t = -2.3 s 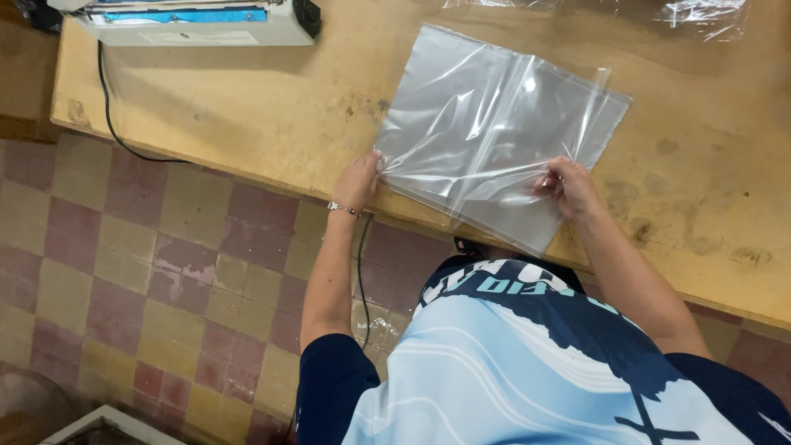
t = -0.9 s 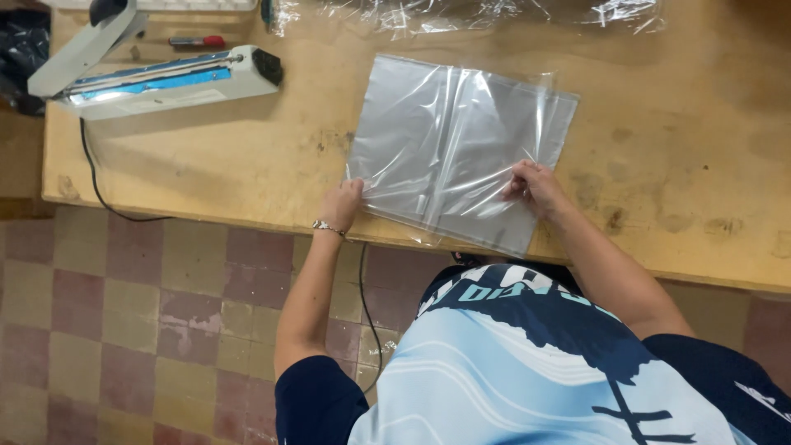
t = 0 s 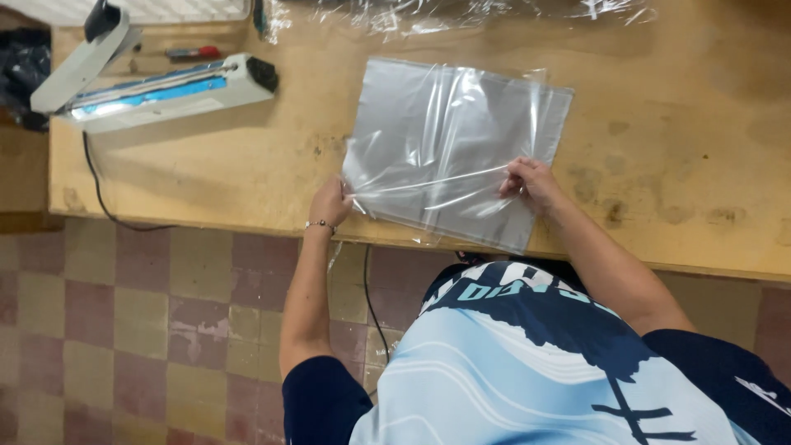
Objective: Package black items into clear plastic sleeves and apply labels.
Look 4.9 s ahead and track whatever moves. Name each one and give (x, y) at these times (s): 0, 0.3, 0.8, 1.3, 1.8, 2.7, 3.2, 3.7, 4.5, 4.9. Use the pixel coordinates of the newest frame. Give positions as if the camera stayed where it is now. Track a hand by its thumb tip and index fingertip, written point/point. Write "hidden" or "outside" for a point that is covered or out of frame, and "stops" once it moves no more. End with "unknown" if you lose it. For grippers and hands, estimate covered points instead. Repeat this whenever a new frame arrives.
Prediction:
clear plastic sleeve: (446, 151) (461, 156) (512, 174) (558, 145) (636, 154) stops
left hand: (349, 199)/(343, 190) (365, 187)/(362, 177) (417, 136)/(416, 131) (485, 100)/(467, 86) outside outside outside outside outside outside
right hand: (508, 165)/(511, 172) (523, 169)/(526, 176) (598, 208)/(601, 210) outside outside outside unknown

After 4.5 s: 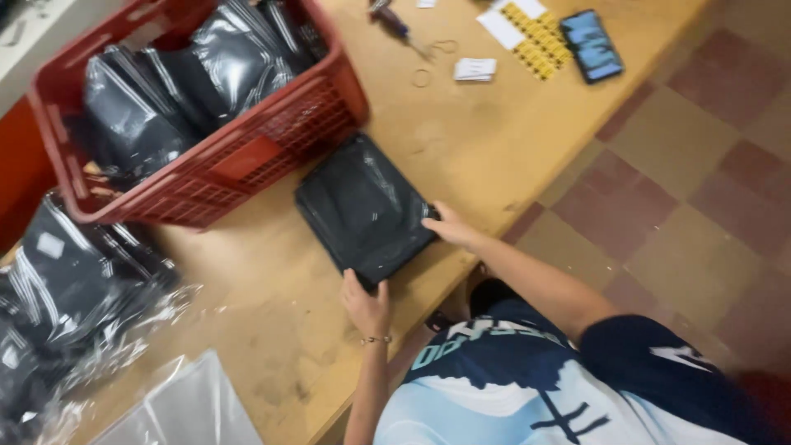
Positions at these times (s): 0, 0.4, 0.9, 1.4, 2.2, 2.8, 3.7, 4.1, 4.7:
stack of folded black plastic bags: (365, 210) (363, 201) (359, 205) (359, 206) (358, 205) (364, 195) (363, 196) (364, 191) (362, 189)
left hand: (385, 281)/(350, 268) (401, 257)/(376, 250) (409, 251)/(384, 243) (411, 250)/(386, 244) (409, 249)/(386, 247) (394, 260)/(387, 256) (385, 254)/(378, 257) (425, 218)/(418, 212) (417, 218)/(412, 210)
right hand: (417, 218)/(424, 202) (426, 180)/(419, 164) (633, 58)/(619, 46) (625, 44)/(611, 30) (596, 75)/(588, 71) (417, 175)/(420, 167) (404, 168)/(409, 160) (422, 178)/(424, 165) (463, 168)/(462, 169)

